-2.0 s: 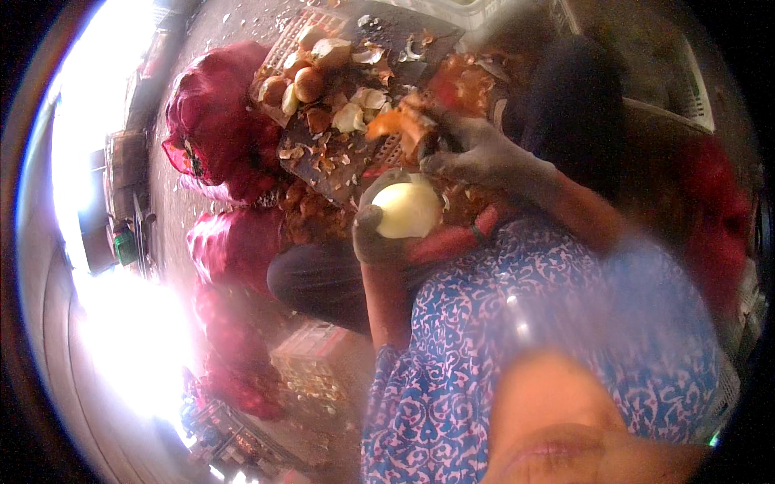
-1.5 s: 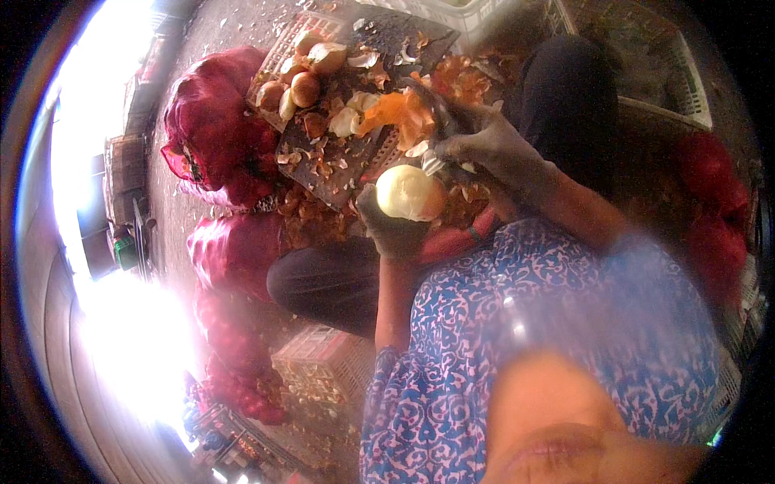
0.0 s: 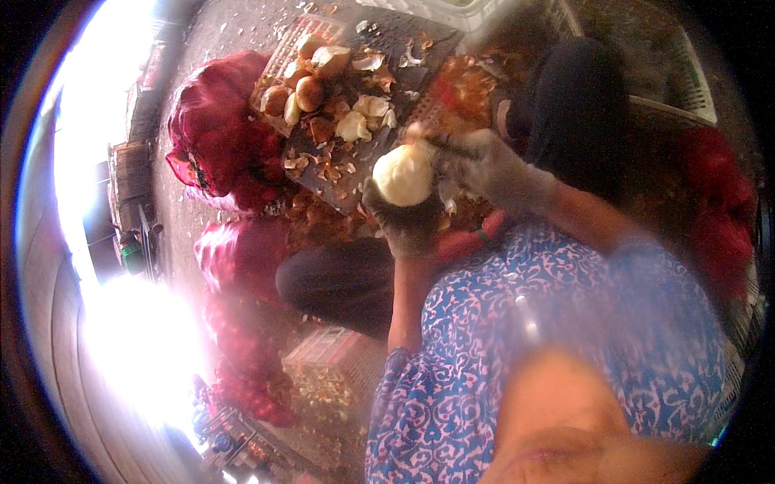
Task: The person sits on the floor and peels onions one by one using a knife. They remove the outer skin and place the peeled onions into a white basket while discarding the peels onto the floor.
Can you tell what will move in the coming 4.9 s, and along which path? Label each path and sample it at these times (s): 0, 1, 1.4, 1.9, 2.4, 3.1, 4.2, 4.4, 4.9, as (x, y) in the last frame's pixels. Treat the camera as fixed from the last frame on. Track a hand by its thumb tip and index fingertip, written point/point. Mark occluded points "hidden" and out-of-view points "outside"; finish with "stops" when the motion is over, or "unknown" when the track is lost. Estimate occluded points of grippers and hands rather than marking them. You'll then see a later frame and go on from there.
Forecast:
small knife: (446, 146) (485, 134) (479, 135) (469, 142) (427, 155) (442, 109) (431, 132) (419, 179) (429, 162)
round yellow onion: (309, 93) (309, 93) (310, 95) (344, 107) (401, 153) (419, 186) (392, 193) (396, 197) (398, 184)
left hand: (421, 179)/(382, 166) (361, 59)/(355, 60) (332, 95)/(306, 90) (343, 120)/(336, 111) (365, 164)/(399, 135) (415, 188)/(414, 157) (422, 197)/(383, 182) (395, 204)/(389, 175) (424, 191)/(385, 169)
right hand: (438, 164)/(414, 134) (495, 106)/(482, 119) (479, 126)/(463, 125) (469, 112)/(460, 133) (443, 160)/(418, 125) (452, 128)/(432, 100) (438, 145)/(412, 113) (442, 186)/(410, 160) (440, 176)/(407, 155)

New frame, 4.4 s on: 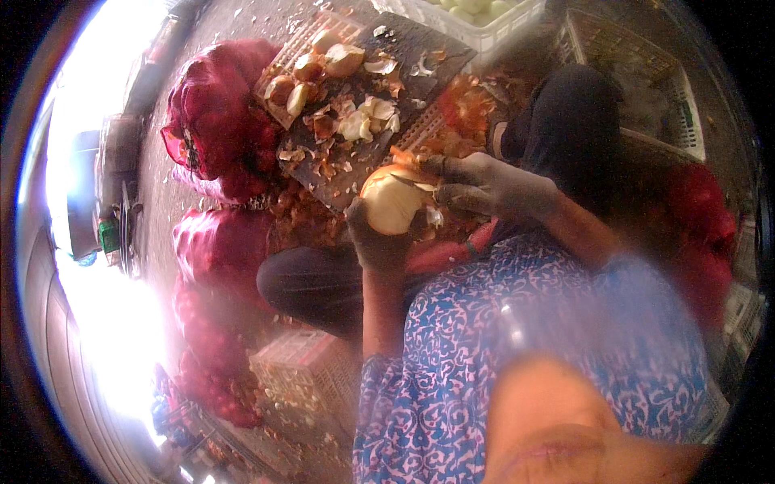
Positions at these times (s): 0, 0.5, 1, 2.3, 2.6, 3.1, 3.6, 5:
small knife: (419, 184) (429, 170) (425, 140) (428, 173) (426, 184) (417, 168) (427, 150) (442, 128)
round yellow onion: (392, 200) (396, 187) (394, 177) (402, 184) (399, 186) (405, 191) (428, 201) (434, 193)
left hand: (390, 206)/(385, 179) (419, 198)/(383, 172) (377, 181)/(390, 165) (420, 191)/(400, 162) (412, 190)/(401, 165) (417, 202)/(404, 167) (442, 221)/(428, 176) (420, 194)/(427, 172)
right hand: (441, 193)/(412, 165) (438, 184)/(409, 160) (427, 169)/(416, 134) (431, 188)/(409, 159) (432, 196)/(411, 173) (437, 197)/(414, 171) (431, 185)/(416, 136) (443, 166)/(428, 150)

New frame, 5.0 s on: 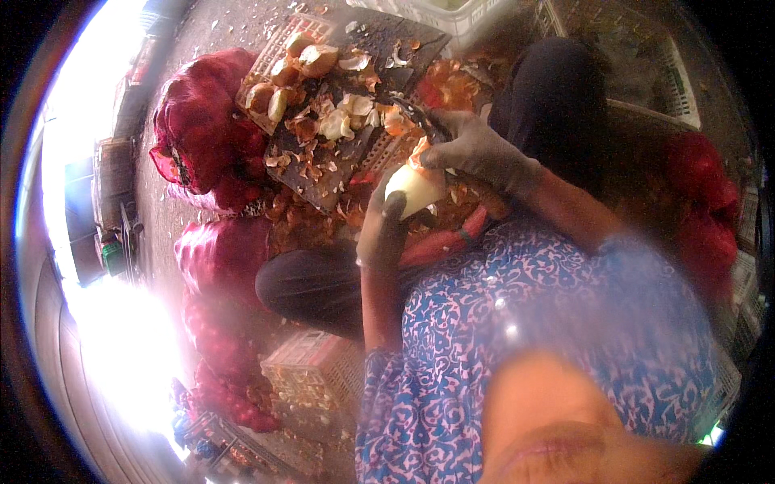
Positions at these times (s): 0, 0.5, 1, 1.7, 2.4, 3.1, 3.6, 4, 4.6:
small knife: (419, 119) (426, 103) (500, 126) (447, 142) (424, 162) (412, 183) (408, 221) (421, 196) (441, 160)
round yellow onion: (415, 188) (422, 188) (391, 200) (383, 155) (399, 157) (376, 180) (377, 220) (384, 229) (390, 208)
left hand: (402, 190)/(411, 165) (412, 201)/(421, 159) (376, 215)/(381, 171) (412, 157)/(379, 143) (431, 165)/(368, 135) (380, 176)/(366, 158) (401, 241)/(378, 192) (423, 237)/(410, 210) (420, 208)/(408, 185)
right hand: (423, 158)/(408, 143) (430, 143)/(419, 132) (507, 92)/(482, 86) (442, 141)/(441, 143) (437, 175)/(445, 183) (434, 198)/(435, 189) (436, 228)/(428, 210) (437, 250)/(411, 213) (438, 180)/(432, 162)

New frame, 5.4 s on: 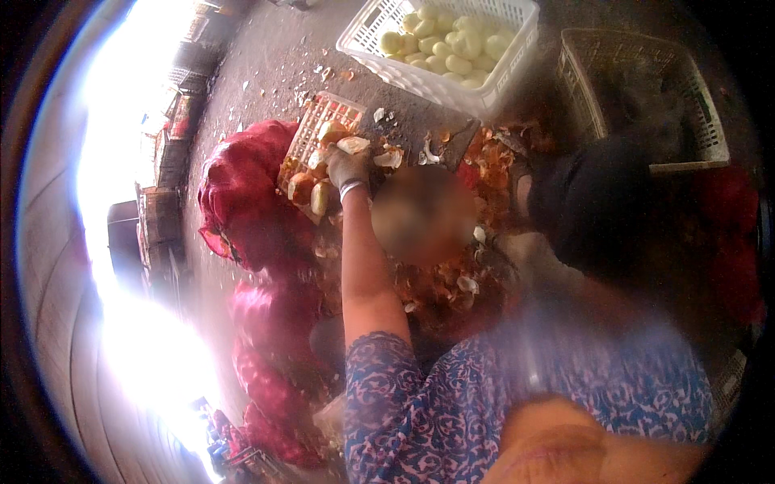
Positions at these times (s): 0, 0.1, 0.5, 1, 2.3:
small knife: (496, 252) (495, 251) (483, 226) (471, 263) (450, 264)
large tan onion: (352, 150) (351, 151) (381, 201) (423, 266) (428, 294)
left hand: (368, 146)/(334, 146) (367, 148)/(335, 149) (387, 207)/(379, 179) (439, 270)/(426, 234) (422, 303)/(425, 259)
right hand: (481, 261)/(479, 242) (482, 261)/(481, 248) (487, 243)/(479, 225) (470, 280)/(456, 254) (461, 278)/(439, 255)

